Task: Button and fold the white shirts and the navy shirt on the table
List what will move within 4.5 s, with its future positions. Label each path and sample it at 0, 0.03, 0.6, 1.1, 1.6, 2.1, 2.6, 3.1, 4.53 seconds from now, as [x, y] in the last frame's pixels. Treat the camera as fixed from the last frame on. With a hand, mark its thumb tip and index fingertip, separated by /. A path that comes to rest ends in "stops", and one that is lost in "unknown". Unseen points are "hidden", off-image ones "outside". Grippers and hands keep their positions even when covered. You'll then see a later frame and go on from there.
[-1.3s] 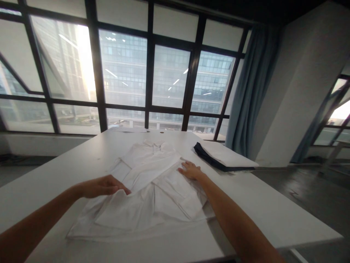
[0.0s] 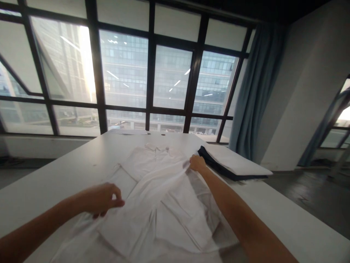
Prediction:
white button-up shirt: [154, 199] [153, 199] [164, 189] [167, 184] [168, 188] [165, 194] [161, 192] [157, 179] [158, 191]
left hand: [125, 201]/[120, 202] [130, 192]/[123, 195] [169, 156]/[164, 158] [175, 149]/[174, 146] [182, 154]/[181, 151] [170, 180]/[170, 172] [164, 185]/[166, 173] [153, 181]/[155, 169] [111, 191]/[100, 192]
right hand: [190, 162]/[190, 162] [189, 162]/[189, 162] [174, 173]/[179, 162] [176, 171]/[181, 162] [185, 166]/[189, 161] [184, 165]/[186, 160] [172, 170]/[174, 163] [157, 180]/[159, 168] [202, 180]/[206, 183]

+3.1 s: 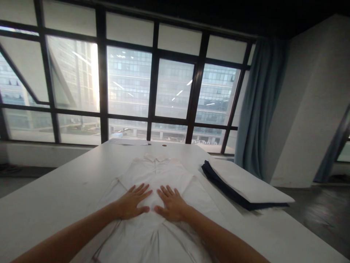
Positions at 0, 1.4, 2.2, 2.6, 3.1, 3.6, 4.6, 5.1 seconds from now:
white button-up shirt: [153, 206] [153, 223] [166, 227] [160, 224] [153, 226] [157, 233] [155, 231] [159, 243]
left hand: [148, 209]/[152, 191] [94, 225]/[81, 227] [148, 235]/[152, 218] [146, 251]/[153, 225] outside outside [123, 231]/[136, 215] [119, 262]/[132, 245]
right hand: [153, 209]/[157, 190] [208, 209]/[212, 213] unknown

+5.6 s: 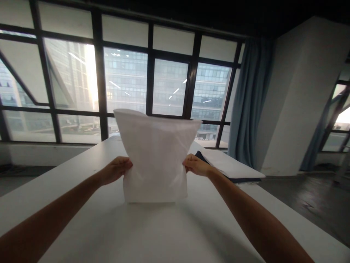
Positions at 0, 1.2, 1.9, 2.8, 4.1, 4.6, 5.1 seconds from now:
white button-up shirt: [156, 157] [155, 186] [152, 191] [152, 191] [167, 175] [188, 152] [213, 158]
left hand: [133, 165]/[137, 172] [140, 171]/[134, 177] [140, 191]/[139, 183] [149, 168]/[144, 163] [164, 180]/[162, 173] stops
right hand: [177, 157]/[176, 167] [173, 174]/[177, 172] [168, 189]/[168, 178] [153, 169]/[159, 163] unknown

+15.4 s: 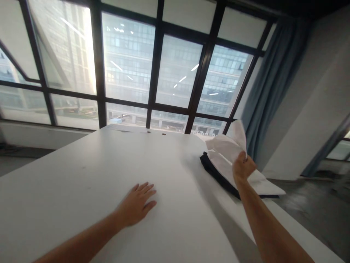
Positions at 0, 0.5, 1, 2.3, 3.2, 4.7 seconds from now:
white button-up shirt: [228, 150] [151, 197] [146, 204] [148, 240] outside hidden
left hand: [155, 199]/[157, 189] [147, 191]/[151, 183] [97, 178]/[83, 172] [136, 209]/[136, 196] [142, 227]/[142, 218] [132, 239]/[138, 215]
right hand: [239, 153]/[228, 153] [143, 184]/[148, 178] [198, 227]/[204, 228] [168, 210]/[161, 197] [182, 204]/[180, 202] unknown

